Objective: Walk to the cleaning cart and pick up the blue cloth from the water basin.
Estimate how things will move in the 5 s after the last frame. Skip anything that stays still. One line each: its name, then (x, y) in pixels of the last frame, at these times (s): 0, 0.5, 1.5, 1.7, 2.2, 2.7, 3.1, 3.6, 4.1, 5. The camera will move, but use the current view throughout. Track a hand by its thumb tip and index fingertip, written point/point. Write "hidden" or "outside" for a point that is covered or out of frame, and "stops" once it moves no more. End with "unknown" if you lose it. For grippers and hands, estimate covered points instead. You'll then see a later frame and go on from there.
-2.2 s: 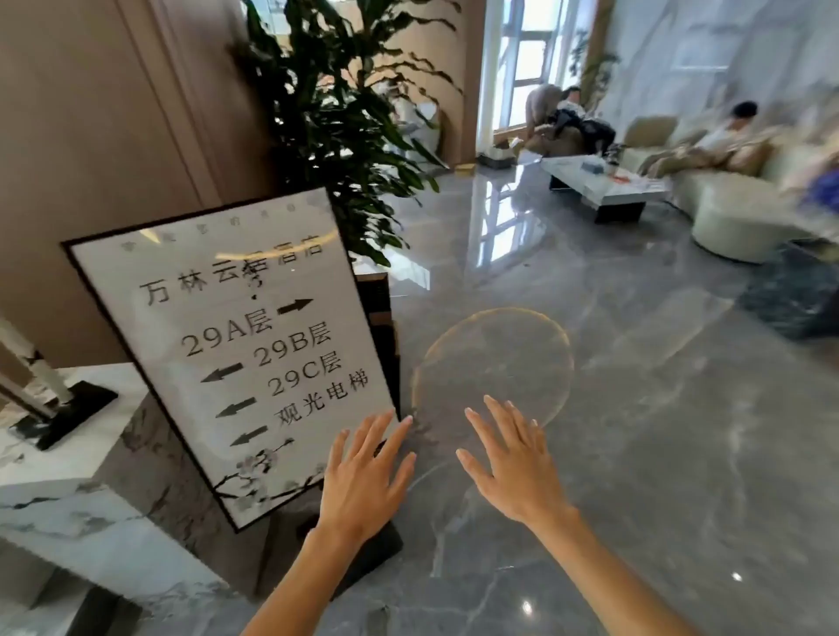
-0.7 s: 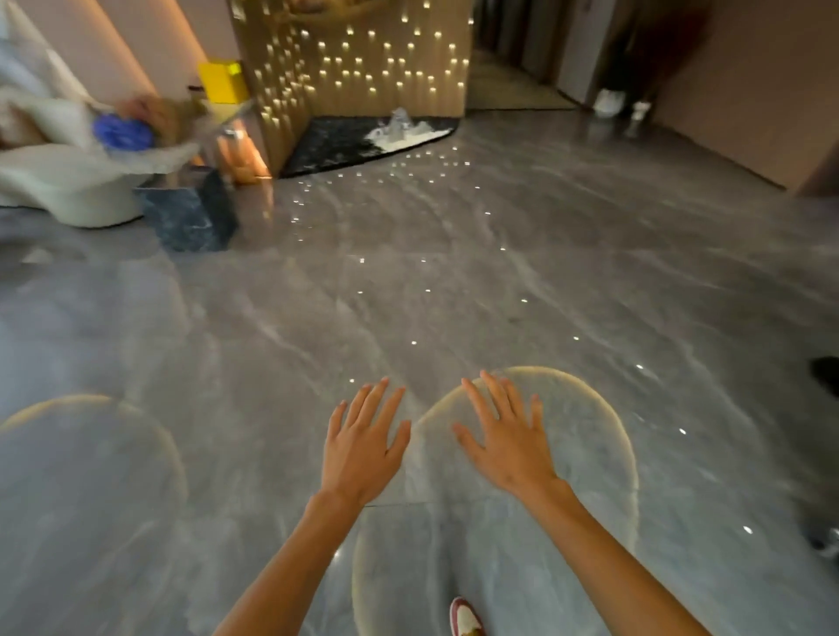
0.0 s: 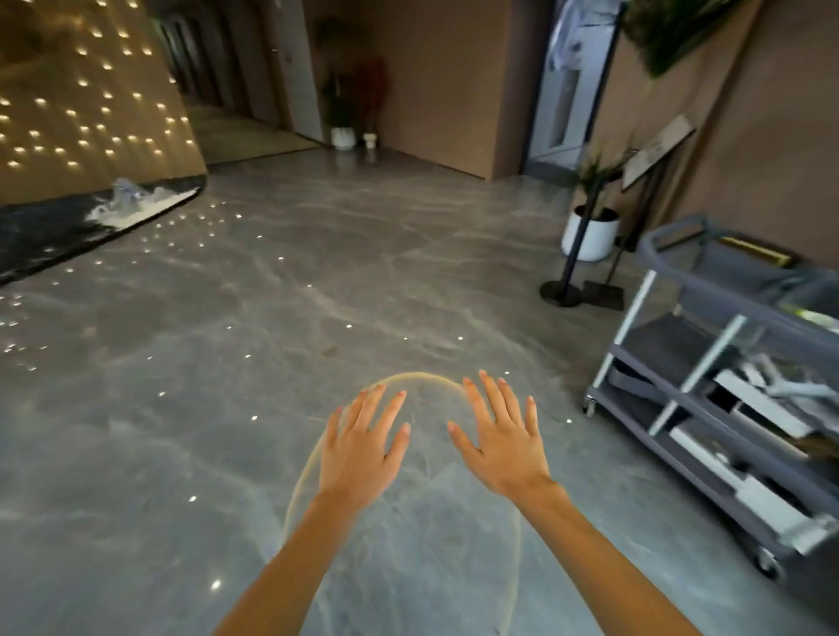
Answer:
left hand: (404, 428)/(399, 399) (604, 394)/(602, 364) (746, 320)/(753, 307) (770, 305)/(779, 294) outside outside outside outside outside outside
right hand: (453, 424)/(470, 380) (665, 407)/(675, 375) (816, 348)/outside (831, 336)/outside outside outside outside outside outside outside

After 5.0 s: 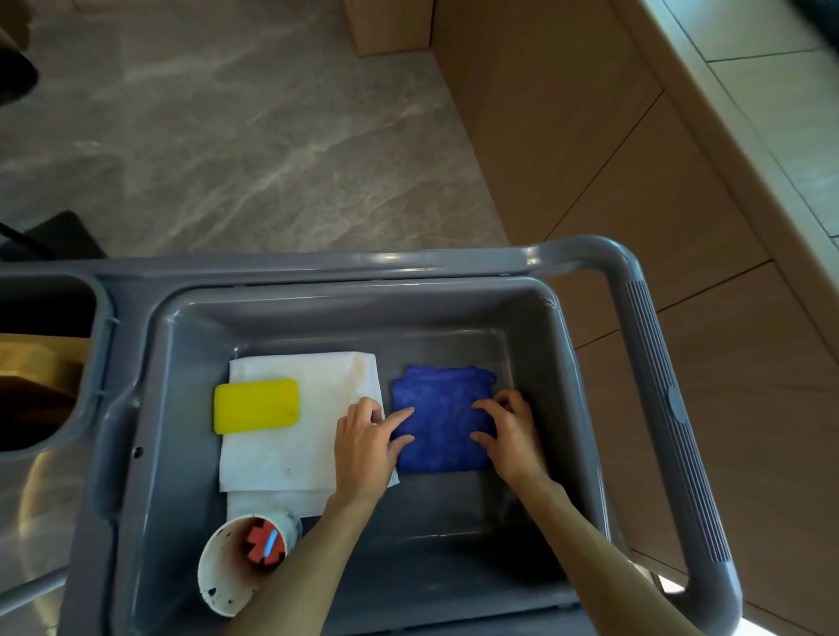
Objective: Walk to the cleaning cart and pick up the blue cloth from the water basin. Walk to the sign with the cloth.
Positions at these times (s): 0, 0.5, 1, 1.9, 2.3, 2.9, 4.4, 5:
blue cloth: (443, 418) (441, 410) (439, 401) (487, 301) (509, 258) (360, 321) hidden hidden
left hand: (411, 444)/(405, 415) (406, 424)/(401, 411) (394, 412)/(391, 399) (376, 268)/(386, 252) (330, 180)/(349, 165) (161, 292)/(168, 254) unknown
right hand: (474, 434)/(473, 409) (482, 406)/(482, 403) (487, 403)/(486, 392) (587, 270)/(590, 275) (674, 203)/(658, 199) (493, 236)/(470, 221) unknown

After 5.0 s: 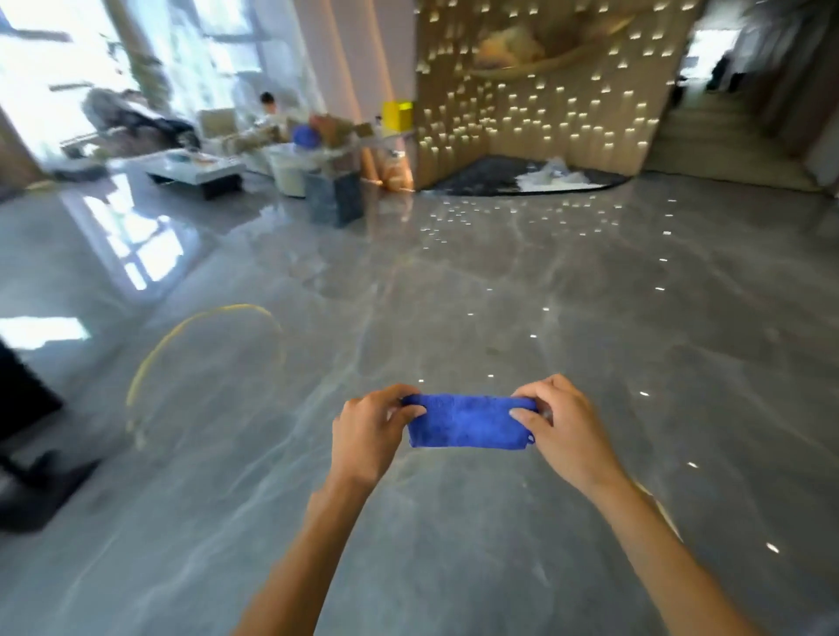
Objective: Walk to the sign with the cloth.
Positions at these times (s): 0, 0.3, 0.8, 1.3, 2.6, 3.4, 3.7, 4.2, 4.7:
blue cloth: (471, 421) (363, 439) (112, 486) outside outside outside outside outside outside
left hand: (415, 405)/(421, 400) (301, 441)/(307, 431) (19, 515)/(26, 497) outside outside outside outside outside outside
right hand: (523, 416)/(514, 410) (409, 418)/(402, 415) (175, 441)/(162, 442) (2, 462)/outside outside outside outside outside outside

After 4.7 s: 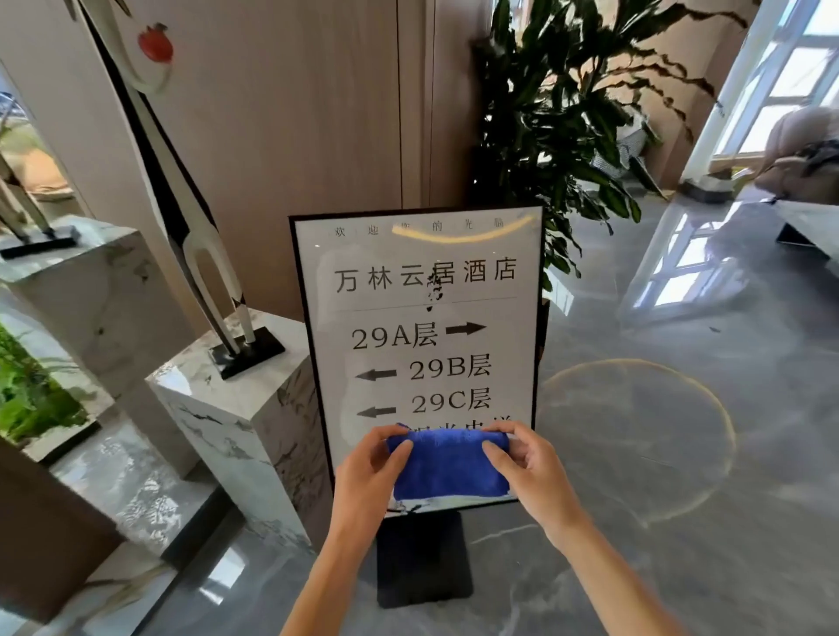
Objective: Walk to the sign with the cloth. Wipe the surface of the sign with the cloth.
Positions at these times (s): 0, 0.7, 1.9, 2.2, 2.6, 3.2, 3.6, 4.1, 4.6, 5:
blue cloth: (450, 463) (427, 415) (445, 403) (445, 403) (456, 385) (475, 342) (508, 318) (484, 276) (478, 271) (474, 273)
left hand: (404, 443)/(409, 434) (390, 404)/(396, 390) (417, 379)/(424, 367) (416, 382)/(423, 369) (416, 377)/(420, 365) (360, 328)/(362, 314) (326, 319)/(312, 293) (327, 326)/(313, 297) (324, 329)/(314, 299) (320, 332)/(311, 305)
right hand: (484, 445)/(481, 432) (459, 404)/(440, 404) (457, 391)/(440, 392) (460, 391)/(442, 392) (475, 358)/(460, 356) (501, 320)/(480, 317) (550, 291)/(519, 288) (473, 257)/(490, 253) (462, 263)/(488, 234) (462, 261)/(477, 233)

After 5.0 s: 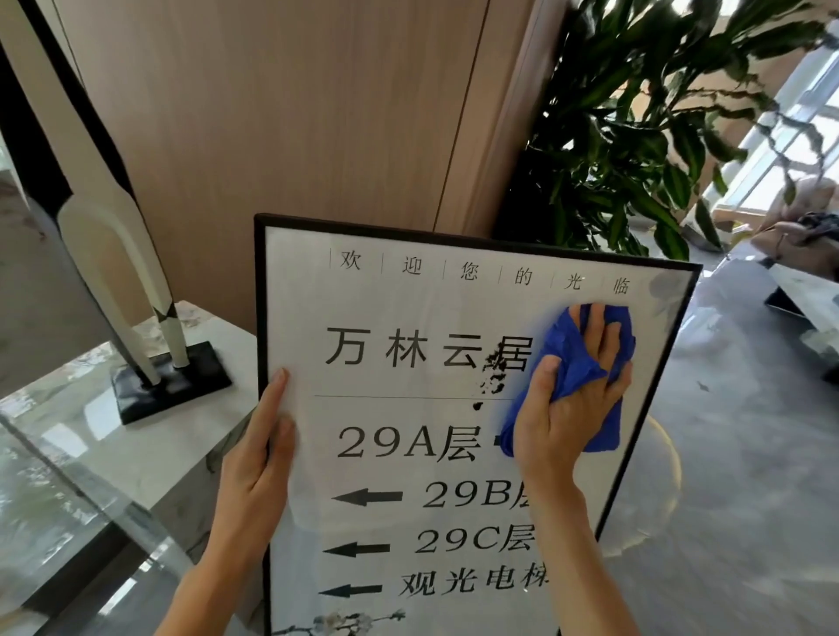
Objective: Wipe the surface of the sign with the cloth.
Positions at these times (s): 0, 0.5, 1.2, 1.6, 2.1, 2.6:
blue cloth: (577, 374) (489, 380) (554, 373) (548, 363) (397, 459) (382, 537)
right hand: (561, 349)/(592, 304) (425, 388)/(441, 331) (520, 355)/(545, 305) (512, 341)/(545, 290) (334, 495)/(326, 439) (349, 567)/(321, 527)

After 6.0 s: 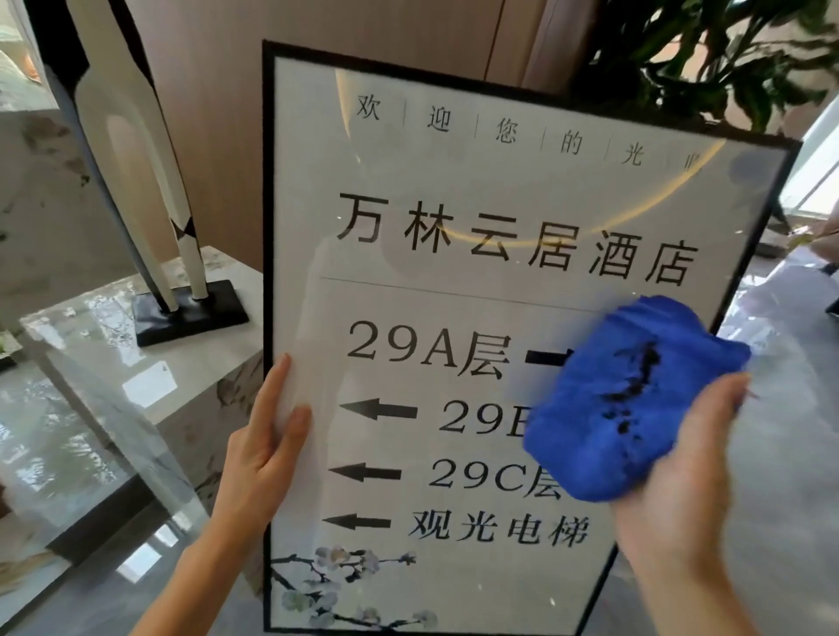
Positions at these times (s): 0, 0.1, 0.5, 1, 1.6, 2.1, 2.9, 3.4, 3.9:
blue cloth: hidden (578, 372) (538, 340) (495, 319) (416, 332) (422, 325) (625, 289) (352, 193) (504, 389)

